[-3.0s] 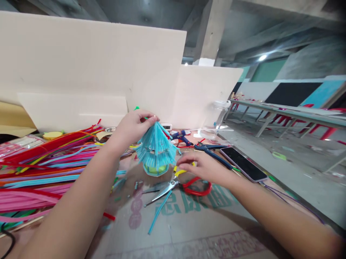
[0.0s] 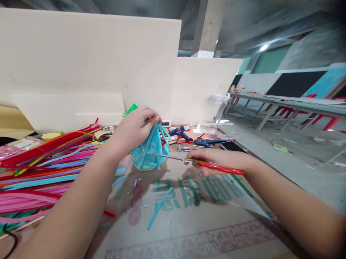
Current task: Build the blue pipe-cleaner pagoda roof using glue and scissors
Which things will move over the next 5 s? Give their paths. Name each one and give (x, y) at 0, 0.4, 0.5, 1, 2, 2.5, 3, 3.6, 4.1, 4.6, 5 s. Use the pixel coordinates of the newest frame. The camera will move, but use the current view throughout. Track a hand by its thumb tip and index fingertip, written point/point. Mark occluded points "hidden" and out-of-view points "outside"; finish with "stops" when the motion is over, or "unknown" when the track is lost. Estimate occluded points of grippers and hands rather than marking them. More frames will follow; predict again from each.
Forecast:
scissors with red and yellow handles: (190, 160) (190, 161) (189, 161) (186, 165) (185, 165) (183, 164) (182, 167) (183, 164) (183, 164) (181, 166) (179, 168)
left hand: (158, 118)/(160, 124) (161, 119)/(163, 124) (161, 119)/(163, 125) (166, 122)/(168, 127) (164, 121)/(165, 126) (165, 121)/(166, 126) (165, 121)/(166, 127) (166, 121)/(166, 127) stops
right hand: (197, 172)/(187, 166) (193, 173)/(185, 167) (192, 173)/(184, 167) (190, 175)/(181, 170) (187, 176)/(181, 171) (188, 176)/(179, 170) (190, 183)/(178, 173) (187, 176)/(178, 170) (189, 175)/(181, 171) (188, 179)/(176, 171) (185, 180)/(173, 175)

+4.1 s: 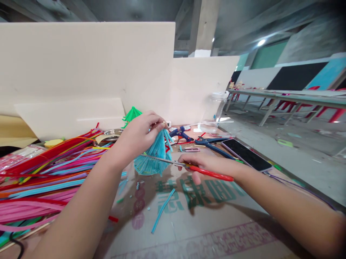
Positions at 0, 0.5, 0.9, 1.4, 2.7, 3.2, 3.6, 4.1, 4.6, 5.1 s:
scissors with red and yellow handles: (184, 165) (182, 167) (180, 169) (182, 167) (180, 178) stops
left hand: (165, 124)/(166, 130) (166, 124)/(168, 129) (167, 124)/(167, 130) (165, 123)/(165, 129) (154, 118)/(156, 123) (153, 118)/(154, 124) (155, 121)/(155, 124) (156, 124)/(156, 124) (156, 123)/(156, 124) (158, 122)/(159, 122)
right hand: (191, 176)/(182, 173) (190, 180)/(177, 173) (187, 181)/(175, 177) (190, 179)/(178, 174) (190, 188)/(175, 174) (183, 171)/(180, 169) (160, 144)/(163, 142) (167, 136)/(167, 141) (167, 147)/(165, 146) (166, 147)/(167, 146)

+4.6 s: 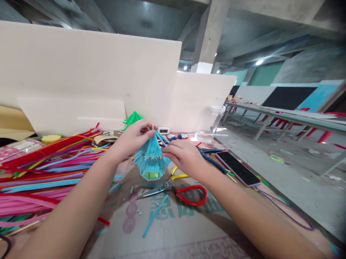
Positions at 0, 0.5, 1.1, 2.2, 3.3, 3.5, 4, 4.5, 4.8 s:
blue pipe-cleaner pagoda: (152, 156) (154, 155) (155, 154) (155, 163) stops
short blue pipe cleaner: (155, 215) (155, 215) (155, 215) (155, 215) (187, 140) (190, 132) (174, 146) (167, 146) (165, 142)
left hand: (156, 131)/(156, 132) (158, 131)/(158, 130) (157, 130)/(158, 127) (107, 176)/(110, 180) (189, 142)/(181, 149) (190, 136)/(183, 143) (173, 133)/(168, 135) (164, 129)/(160, 133) (152, 120)/(151, 118)
right hand: (164, 155)/(163, 154) (163, 155)/(164, 153) (179, 141)/(177, 142) (191, 172)/(189, 172) (188, 119)/(180, 124) (192, 117)/(183, 120) (167, 141)/(166, 144) (165, 147)/(166, 152) (167, 151)/(169, 157)

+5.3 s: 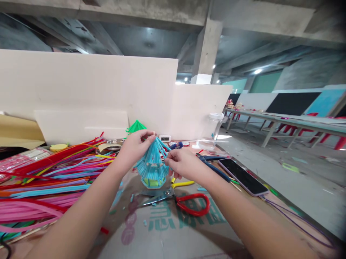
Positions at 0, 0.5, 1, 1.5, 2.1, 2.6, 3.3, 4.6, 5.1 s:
short blue pipe cleaner: (165, 146) (164, 147) (166, 147) (165, 147) (166, 145) (176, 141) (169, 142) (169, 142) (168, 139)
left hand: (156, 136)/(156, 136) (157, 136)/(156, 137) (160, 139)/(157, 139) (158, 139)/(156, 139) (157, 134)/(157, 126) (163, 140)/(162, 141) (161, 139)/(159, 143) (163, 140)/(160, 141) (158, 136)/(152, 137)
right hand: (166, 162)/(168, 168) (160, 164)/(164, 170) (159, 165)/(163, 173) (157, 168)/(163, 176) (170, 160)/(173, 168) (175, 146)/(172, 149) (177, 146)/(175, 145) (177, 143)/(174, 143) (181, 140)/(178, 142)

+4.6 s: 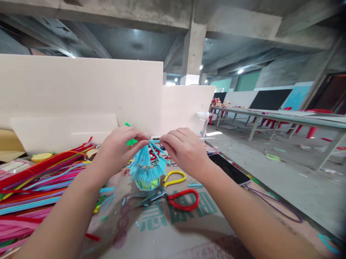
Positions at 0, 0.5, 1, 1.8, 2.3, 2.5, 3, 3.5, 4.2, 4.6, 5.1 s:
short blue pipe cleaner: (157, 142) (156, 140) (155, 138) (155, 140) (153, 145) (154, 145) (155, 139) (156, 140) (151, 135) (153, 135) (156, 143)
left hand: (149, 142)/(147, 142) (144, 137)/(139, 139) (142, 136)/(136, 139) (141, 137)/(135, 140) (149, 143)/(144, 145) (145, 139)/(142, 142) (140, 135)/(137, 138) (140, 135)/(138, 139) (134, 131)/(134, 133) (134, 132)/(135, 134) (142, 137)/(141, 140)
right hand: (163, 143)/(161, 143) (166, 140)/(164, 142) (165, 140)/(165, 141) (164, 140)/(164, 142) (157, 148)/(159, 149) (160, 145)/(161, 146) (167, 140)/(167, 141) (164, 143)/(164, 142) (162, 203)/(149, 198) (155, 198)/(141, 184) (161, 200)/(155, 200)

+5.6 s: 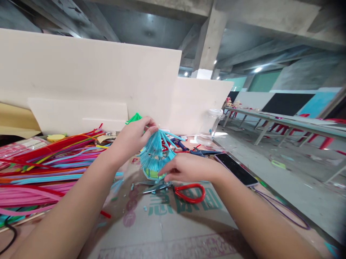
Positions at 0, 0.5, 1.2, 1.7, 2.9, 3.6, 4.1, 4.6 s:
left hand: (157, 127)/(155, 130) (157, 126)/(154, 130) (152, 138)/(145, 144) (143, 175)/(147, 173) (140, 180)/(143, 176) (168, 181)/(164, 181) outside (186, 140)/(186, 141)
right hand: (167, 178)/(160, 178) (169, 176)/(176, 180) (178, 135)/(176, 136) (171, 141)/(169, 143) (170, 145)/(168, 145) (171, 146)/(169, 147) (171, 146)/(169, 147) (175, 138)/(175, 141)

